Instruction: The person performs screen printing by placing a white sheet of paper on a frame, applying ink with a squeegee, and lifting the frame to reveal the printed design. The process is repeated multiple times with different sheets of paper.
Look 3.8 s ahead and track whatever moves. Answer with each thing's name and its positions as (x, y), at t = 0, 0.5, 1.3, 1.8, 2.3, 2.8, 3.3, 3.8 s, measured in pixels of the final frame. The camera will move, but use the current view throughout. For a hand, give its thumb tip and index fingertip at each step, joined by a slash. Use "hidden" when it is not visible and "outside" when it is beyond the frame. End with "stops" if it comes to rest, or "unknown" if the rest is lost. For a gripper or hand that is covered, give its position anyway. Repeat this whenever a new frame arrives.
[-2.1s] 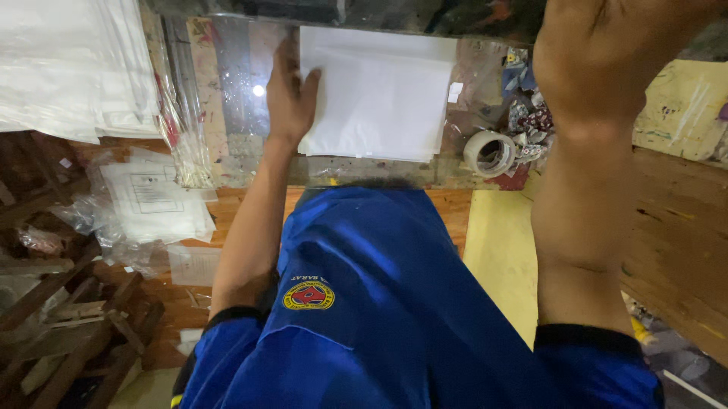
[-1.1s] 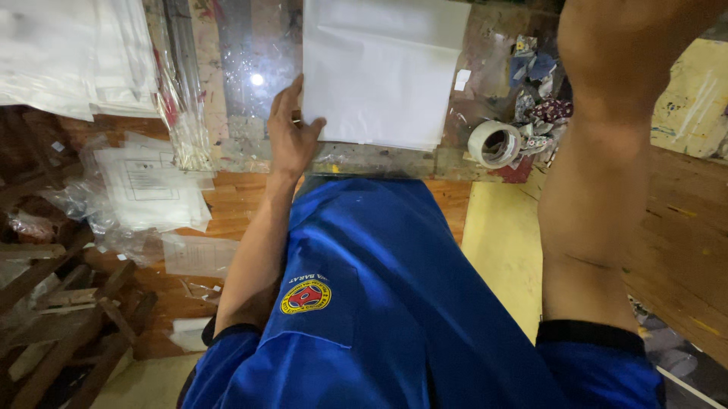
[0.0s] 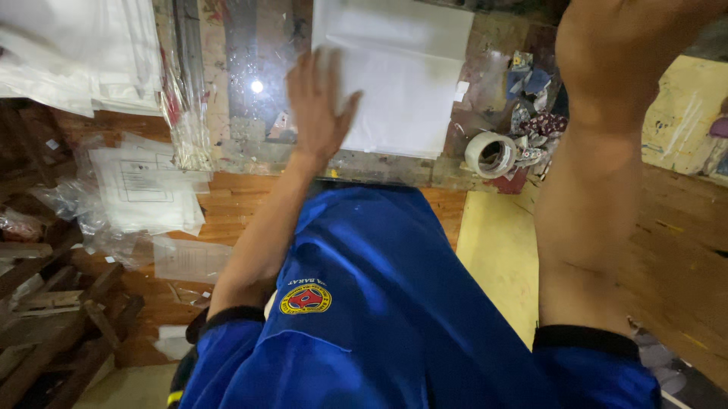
ink-stained screen printing frame: hidden hidden hidden hidden hidden (411, 2) (381, 13) (372, 23)
dark ink squeegee: hidden hidden hidden hidden hidden (449, 52) outside hidden
white sheet: (389, 80) (384, 79) (393, 86) (389, 88) (379, 98) (379, 142) hidden hidden
left hand: (358, 89)/(336, 50) (416, 128)/(427, 55) (392, 71)/(359, 17) (365, 65)/(331, 22) (341, 70)/(305, 35) (339, 156)/(319, 130) (325, 154)/(317, 150) (321, 149)/(315, 151)

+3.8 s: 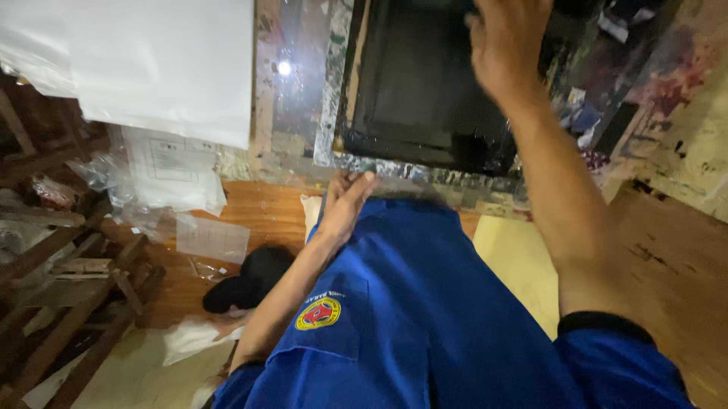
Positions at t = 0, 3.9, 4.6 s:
ink-stained screen printing frame: (438, 62) (513, 101) (448, 74)
left hand: (369, 177)/(360, 175) (324, 179)/(297, 149) (370, 164)/(361, 165)
right hand: (472, 43)/outside (681, 132)/outside (434, 144)/(430, 121)

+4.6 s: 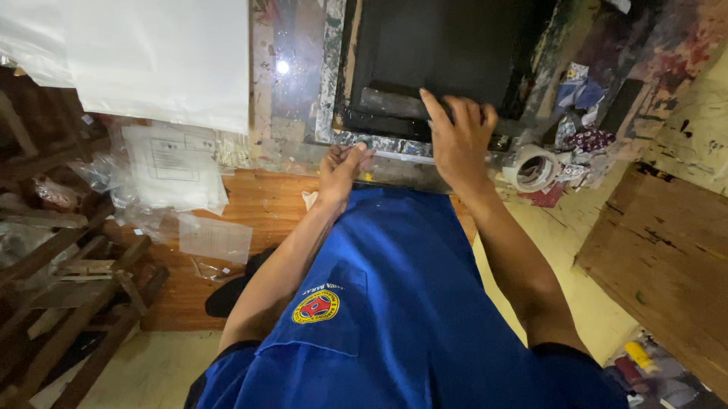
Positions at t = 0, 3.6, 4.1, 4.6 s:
white sheet: (159, 59) (438, 82) (426, 96) (425, 119)
left hand: (366, 144)/(357, 147) (451, 91)/(445, 23) (440, 106)/(443, 39) (449, 119)/(404, 108)

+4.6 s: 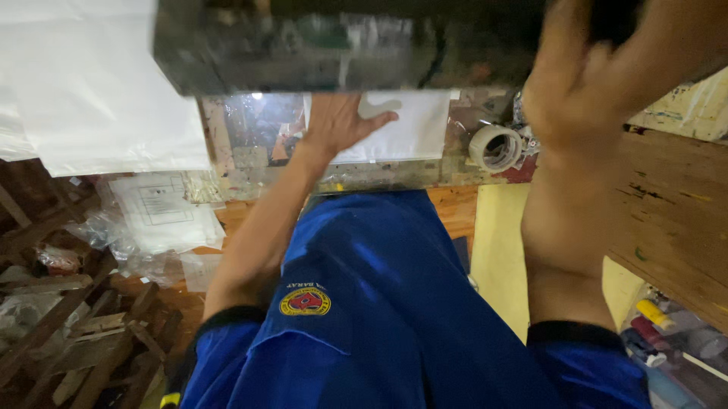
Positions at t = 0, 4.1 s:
white sheet: (381, 120) (137, 93)
left hand: (395, 117)/(351, 115) (222, 173)/(181, 158)

